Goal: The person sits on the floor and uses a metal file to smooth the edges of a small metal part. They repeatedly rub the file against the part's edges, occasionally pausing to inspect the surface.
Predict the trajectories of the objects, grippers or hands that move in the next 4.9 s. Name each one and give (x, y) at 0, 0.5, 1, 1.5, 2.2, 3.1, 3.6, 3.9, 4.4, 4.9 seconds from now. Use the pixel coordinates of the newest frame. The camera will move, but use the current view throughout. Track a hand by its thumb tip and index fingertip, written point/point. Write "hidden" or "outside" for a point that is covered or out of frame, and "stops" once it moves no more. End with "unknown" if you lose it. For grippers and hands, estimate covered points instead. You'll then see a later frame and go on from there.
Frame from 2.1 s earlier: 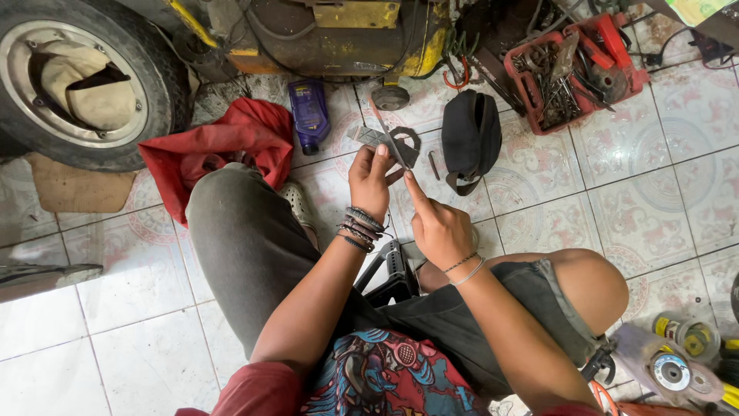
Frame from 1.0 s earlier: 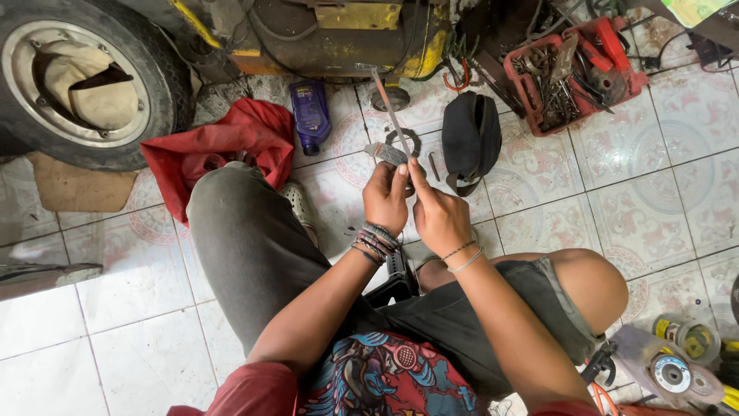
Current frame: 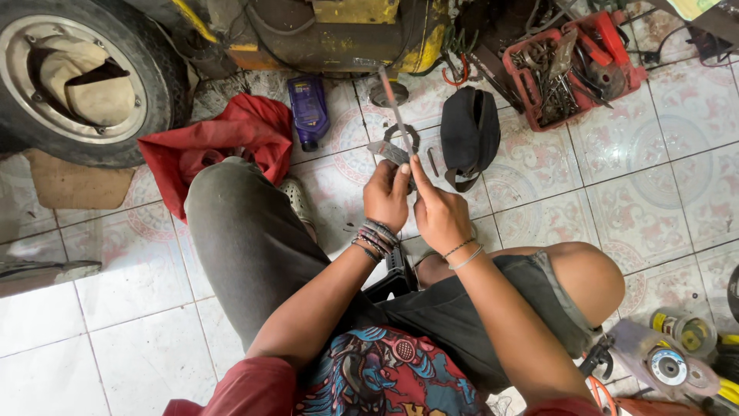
thin metal file with orange tip: (398, 118) (395, 124) (387, 130) (383, 135) (380, 138) (377, 139) (379, 138) (391, 121) (477, 98) (405, 129)
curved gray metal part: (396, 155) (391, 154) (380, 147) (375, 145) (369, 140) (368, 137) (367, 142) (389, 150) (391, 146) (389, 154)
left hand: (403, 166)/(403, 172) (399, 164)/(399, 171) (386, 154)/(388, 161) (376, 152)/(380, 160) (372, 147)/(378, 155) (365, 142)/(372, 152) (369, 146)/(376, 154) (392, 158)/(395, 166) (392, 151)/(398, 146) (384, 155)/(390, 153)
right hand: (424, 195)/(411, 157) (420, 200)/(410, 162) (416, 205)/(403, 166) (411, 209)/(395, 170) (413, 212)/(396, 174) (415, 211)/(395, 173) (415, 202)/(395, 165) (420, 193)/(405, 154) (453, 177)/(473, 138) (419, 194)/(415, 158)

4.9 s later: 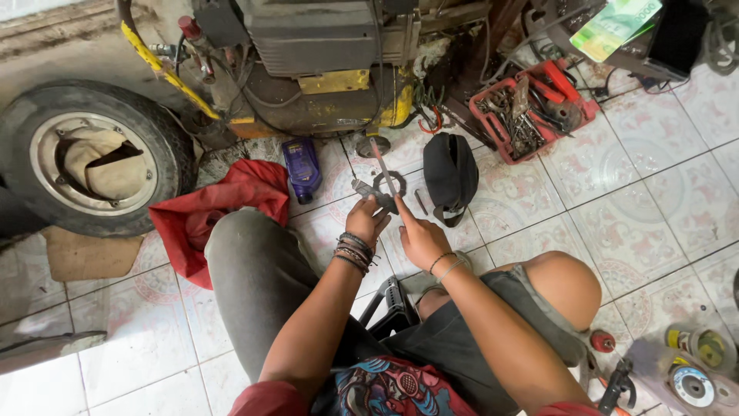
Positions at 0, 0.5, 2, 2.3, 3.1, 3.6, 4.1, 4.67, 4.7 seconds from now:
thin metal file with orange tip: (385, 171) (446, 104) (413, 28) (397, 44) (406, 34) (418, 16) (423, 20) (406, 27) (404, 30)
curved gray metal part: (376, 196) (417, 138) (409, 95) (396, 104) (401, 76) (403, 82) (405, 79) (397, 72) (395, 73)
left hand: (372, 198)/(377, 196) (412, 139)/(417, 139) (415, 104)/(422, 116) (403, 113)/(411, 119) (405, 77)/(417, 86) (404, 95)/(412, 104) (404, 91)/(411, 104) (395, 79)/(406, 96) (393, 78)/(404, 95)
right hand: (404, 227)/(396, 195) (437, 179)/(453, 137) (440, 117)/(434, 69) (430, 126)/(418, 80) (435, 125)/(424, 78) (441, 112)/(434, 62) (438, 121)/(438, 70) (432, 123)/(425, 74) (431, 126)/(423, 78)

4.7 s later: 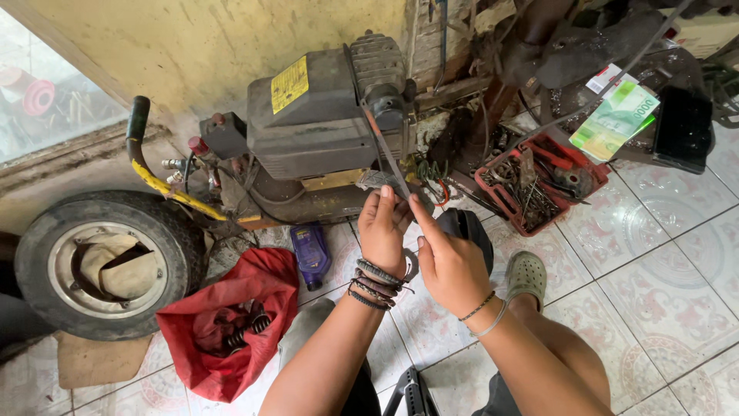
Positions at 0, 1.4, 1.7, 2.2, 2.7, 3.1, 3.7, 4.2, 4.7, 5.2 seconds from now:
thin metal file with orange tip: (389, 155) (365, 170) (372, 161) (391, 156) (361, 180) (361, 189) (385, 158) (373, 182) (381, 176) (373, 181)
curved gray metal part: (387, 183) (373, 189) (379, 191) (390, 198) (355, 182) (348, 182) (390, 198) (369, 184) (382, 187) (367, 183)
left hand: (384, 188)/(397, 202) (358, 187)/(374, 203) (374, 195)/(388, 208) (391, 201)/(403, 218) (345, 182)/(358, 196) (337, 179)/(351, 192) (396, 202)/(404, 217) (355, 182)/(370, 195) (372, 187)/(386, 200) (356, 182)/(370, 196)
right hand: (425, 240)/(411, 198) (411, 255)/(391, 211) (413, 246)/(396, 202) (422, 237)/(410, 195) (412, 261)/(389, 220) (419, 271)/(392, 231) (422, 241)/(405, 196) (424, 265)/(401, 225) (425, 256)/(405, 213) (422, 263)/(400, 222)

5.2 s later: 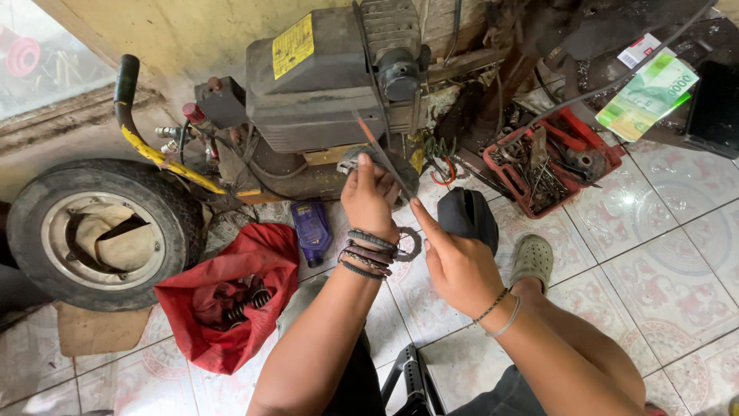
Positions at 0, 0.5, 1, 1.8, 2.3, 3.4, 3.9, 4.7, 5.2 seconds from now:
thin metal file with orange tip: (385, 157) (397, 135) (381, 157) (391, 162) (406, 143) (397, 166) (402, 154) (399, 155) (411, 135)
curved gray metal part: (376, 159) (399, 172) (373, 158) (377, 156) (402, 175) (387, 163) (400, 168) (393, 164) (406, 175)
left hand: (365, 158)/(379, 173) (392, 173)/(405, 189) (359, 155)/(373, 174) (365, 157)/(379, 174) (401, 175)/(413, 189) (374, 162)/(388, 180) (390, 166)/(405, 183) (384, 163)/(398, 177) (408, 182)/(418, 196)
right hand: (433, 247)/(413, 203) (434, 228)/(419, 183) (430, 250)/(408, 206) (443, 253)/(421, 210) (443, 234)/(428, 191) (450, 256)/(429, 214) (447, 244)/(428, 200) (445, 246)/(422, 200) (448, 230)/(432, 184)

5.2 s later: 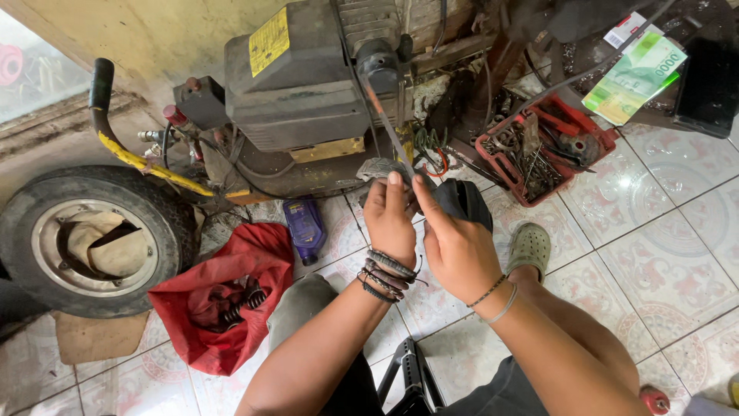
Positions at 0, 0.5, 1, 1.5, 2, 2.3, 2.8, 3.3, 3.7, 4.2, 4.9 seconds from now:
thin metal file with orange tip: (390, 129) (384, 165) (385, 141) (396, 133) (379, 162) (386, 130) (373, 163) (381, 150) (374, 162) (364, 165) (371, 155)
curved gray metal part: (391, 170) (371, 159) (386, 166) (396, 172) (366, 157) (392, 177) (362, 158) (384, 168) (374, 165) (362, 163) (378, 167)
left hand: (393, 177)/(404, 191) (362, 159)/(376, 174) (380, 171)/(392, 184) (397, 178)/(409, 192) (357, 156)/(372, 169) (395, 183)/(405, 197) (351, 157)/(364, 171) (376, 166)/(389, 180) (359, 164)/(375, 179) (342, 156)/(358, 171) (359, 163)/(375, 177)
right hand: (433, 225)/(414, 179) (439, 258)/(414, 212) (427, 233)/(407, 186) (435, 226)/(416, 177) (435, 256)/(408, 209) (425, 220)/(407, 175) (430, 253)/(404, 208) (427, 240)/(406, 194) (425, 252)/(399, 207) (423, 256)/(396, 211) (425, 246)/(399, 199)

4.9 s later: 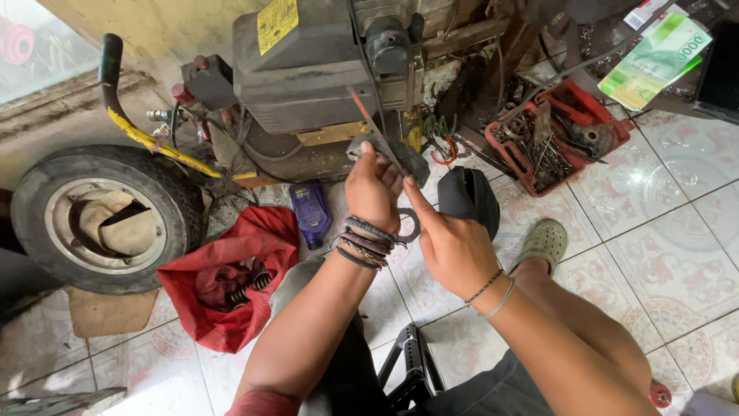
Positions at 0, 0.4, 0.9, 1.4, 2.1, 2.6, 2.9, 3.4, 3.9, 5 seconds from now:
thin metal file with orange tip: (379, 135) (375, 133) (372, 150) (391, 115) (386, 120) (383, 154) (385, 119) (380, 157) (391, 129) (367, 140)
curved gray metal part: (386, 149) (383, 149) (361, 143) (397, 158) (391, 154) (367, 139) (393, 156) (363, 139) (396, 153) (358, 137)
left hand: (366, 145)/(382, 159) (365, 146)/(381, 161) (343, 138)/(358, 152) (396, 161)/(409, 175) (389, 159)/(401, 175) (355, 140)/(371, 157) (390, 162)/(403, 177) (350, 139)/(368, 156) (390, 156)/(404, 171) (346, 136)/(365, 153)
right hand: (430, 229)/(406, 181) (426, 227)/(402, 179) (432, 244)/(404, 198) (428, 207)/(409, 159) (427, 210)/(407, 163) (443, 248)/(415, 202) (426, 211)/(405, 161) (442, 254)/(410, 205) (437, 224)/(414, 174) (426, 233)/(398, 189)

